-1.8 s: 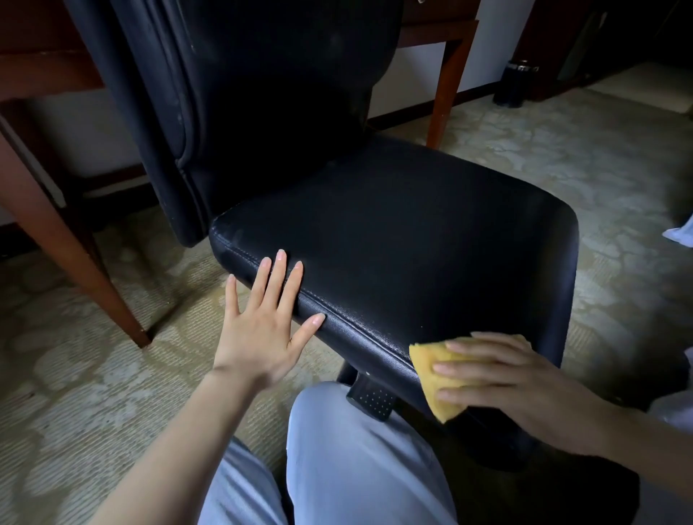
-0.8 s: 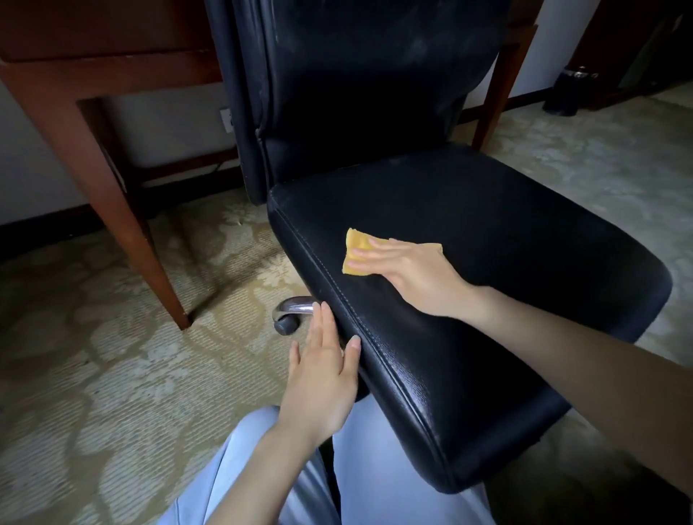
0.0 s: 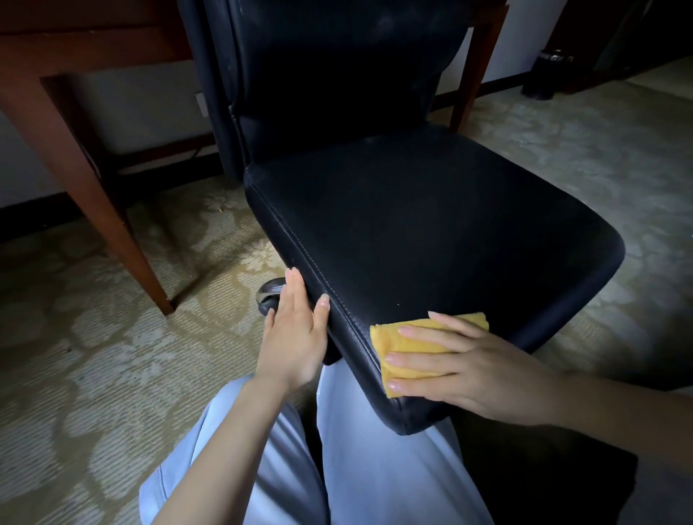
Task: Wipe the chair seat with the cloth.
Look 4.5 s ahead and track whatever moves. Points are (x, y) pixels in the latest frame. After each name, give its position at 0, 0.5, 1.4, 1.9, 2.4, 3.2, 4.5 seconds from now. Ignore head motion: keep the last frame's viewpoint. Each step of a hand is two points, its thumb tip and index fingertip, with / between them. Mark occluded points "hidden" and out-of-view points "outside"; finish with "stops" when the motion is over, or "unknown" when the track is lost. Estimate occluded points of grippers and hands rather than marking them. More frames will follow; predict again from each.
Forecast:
yellow cloth: (417, 346) (303, 298) (384, 336) hidden hidden (564, 218) (494, 175)
black leather office chair: (357, 173) (391, 163) (448, 174) hidden hidden (477, 167) (496, 165)
left hand: (322, 293)/(306, 263) (247, 267)/(237, 244) (292, 288)/(248, 266) unknown
right hand: (421, 386)/(386, 378) (320, 327)/(266, 322) (393, 365)/(385, 366) unknown

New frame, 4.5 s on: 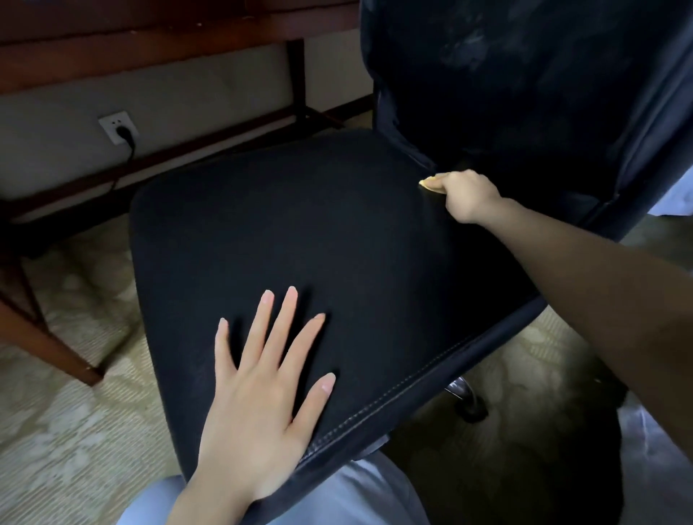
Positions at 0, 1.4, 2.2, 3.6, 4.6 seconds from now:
yellow cloth: (432, 184) (442, 341) (265, 475) (499, 327) (511, 386)
black leather office chair: (422, 189) (445, 203) (443, 212) (444, 208) (413, 195)
left hand: (328, 370)/(321, 317) (281, 360)/(309, 308) (251, 364)/(301, 307) (278, 362)/(309, 309) (379, 374)/(375, 310)
right hand: (457, 197)/(426, 179) (436, 401)/(426, 346) (253, 513)/(225, 520) (528, 370)/(500, 332) (539, 396)/(534, 353)

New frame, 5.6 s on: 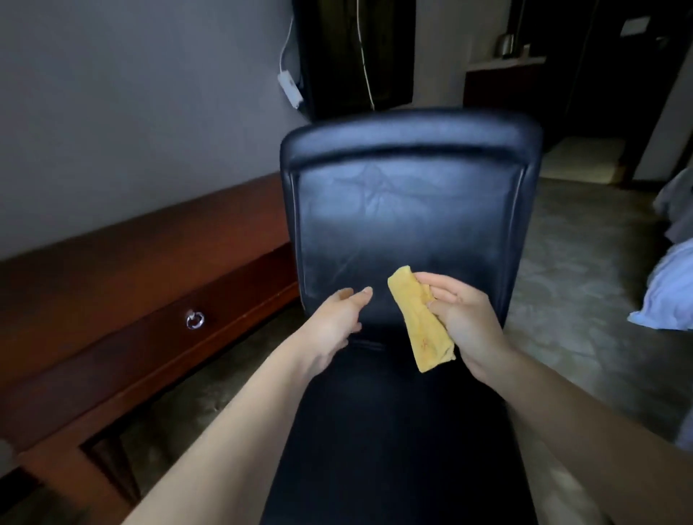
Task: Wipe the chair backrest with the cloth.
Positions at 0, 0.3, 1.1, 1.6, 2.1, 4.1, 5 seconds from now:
yellow cloth: (420, 319) (400, 239) (358, 166) (446, 133) (459, 192) (292, 237) (167, 154)
black leather office chair: (401, 336) (401, 336) (399, 305) (403, 316) (377, 321) (273, 419) (258, 414)
left hand: (371, 287)/(355, 286) (393, 198)/(388, 219) (295, 138)/(295, 128) (322, 131)/(326, 118) (282, 151)/(281, 123) outside/(2, 264) outside
right hand: (429, 306)/(411, 277) (399, 218)/(406, 178) (365, 154)/(363, 165) (451, 121)/(458, 123) (467, 175)/(469, 187) (275, 197)/(274, 216) (139, 150)/(164, 151)

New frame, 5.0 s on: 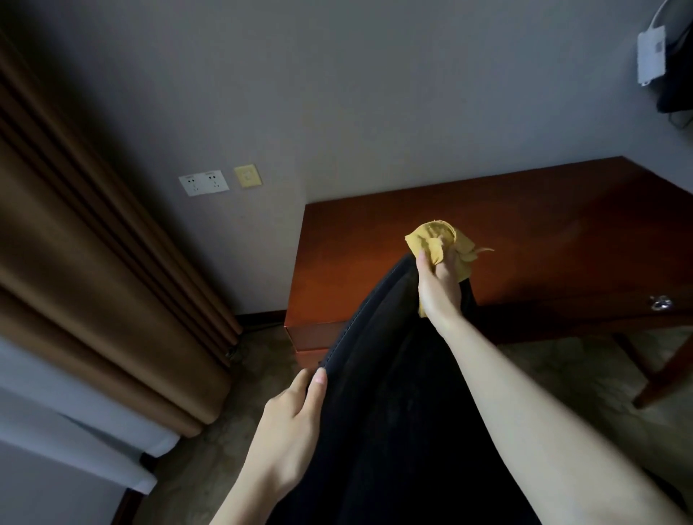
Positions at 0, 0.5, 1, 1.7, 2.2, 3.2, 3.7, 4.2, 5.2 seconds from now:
yellow cloth: (442, 247) (377, 332) (369, 323) (432, 245) (334, 367) (366, 322) (297, 482) (310, 358) outside
black leather office chair: (417, 455) (422, 474) (427, 495) (426, 464) (430, 489) (448, 497) (444, 497) (438, 489) (453, 489)
right hand: (421, 249)/(440, 235) (353, 368)/(373, 323) (357, 341)/(347, 305) (415, 233)/(426, 231) (317, 408)/(317, 360) (343, 337)/(355, 298) outside/(272, 504) (298, 409)/(288, 369) outside/(339, 517)

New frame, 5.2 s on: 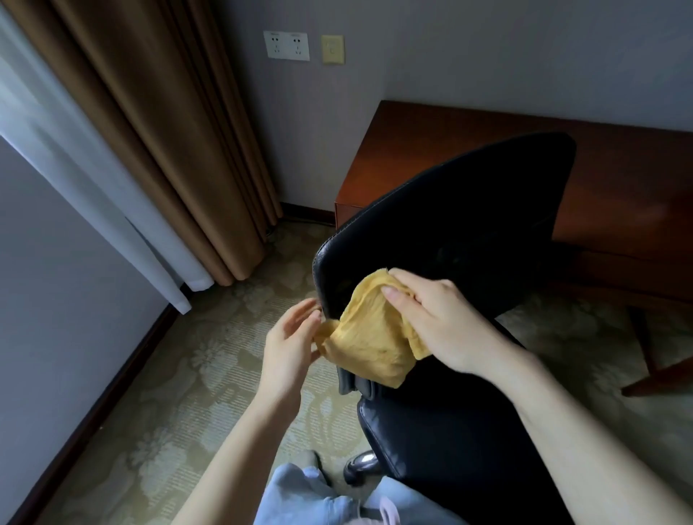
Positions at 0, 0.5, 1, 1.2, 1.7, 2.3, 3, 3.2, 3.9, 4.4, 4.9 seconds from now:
yellow cloth: (371, 330) (396, 351) (423, 378) (463, 351) (500, 214) (406, 251) (517, 184) (469, 172) (572, 191) (649, 209) outside
black leather office chair: (449, 346) (449, 346) (449, 346) (449, 346) (453, 327) (464, 315) (462, 298) (479, 302) (534, 314) (561, 326) (561, 328)
left hand: (318, 309)/(322, 293) (364, 348)/(396, 353) (413, 340)/(421, 321) (382, 279)/(384, 238) (362, 272)/(371, 194) (375, 239)/(405, 164) (413, 170)/(433, 143) unknown
right hand: (382, 284)/(382, 286) (390, 308)/(376, 315) (435, 359)/(402, 366) (458, 326)/(459, 323) (483, 210)/(491, 204) (393, 267)/(397, 239) (490, 183)/(519, 174) (445, 194)/(466, 151) (585, 216)/(556, 179) (656, 236)/(630, 190) outside/(674, 221)

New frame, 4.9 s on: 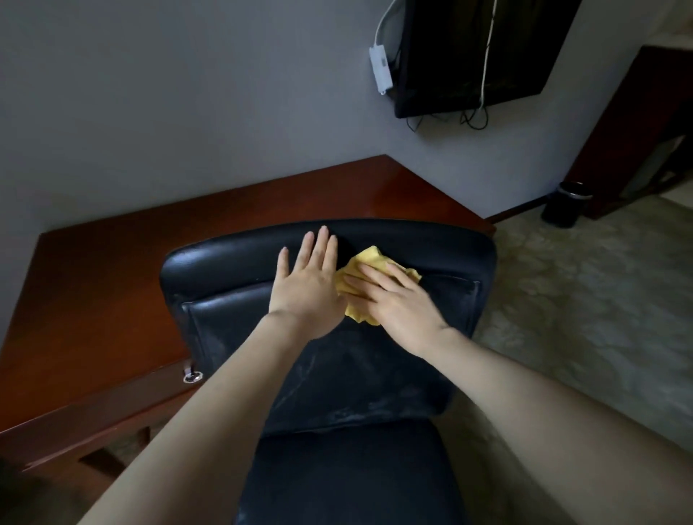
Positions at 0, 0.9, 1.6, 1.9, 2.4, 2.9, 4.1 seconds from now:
yellow cloth: (371, 281) (466, 305) (489, 221) (448, 235) (516, 269) (654, 342) (558, 339)
black leather office chair: (341, 401) (382, 409) (397, 401) (391, 374) (429, 393) (455, 423) (432, 434)
left hand: (345, 281)/(329, 226) (452, 393)/(407, 349) (450, 302)/(418, 262) (407, 269)/(389, 217) (453, 295)/(448, 229) (524, 347)/(524, 267) (543, 462)/(482, 402)
right hand: (372, 304)/(336, 284) (488, 322)/(449, 301) (490, 225)/(476, 213) (458, 250)/(440, 224) (533, 284)/(511, 258) (669, 338)/(640, 334) (580, 356)/(575, 364)

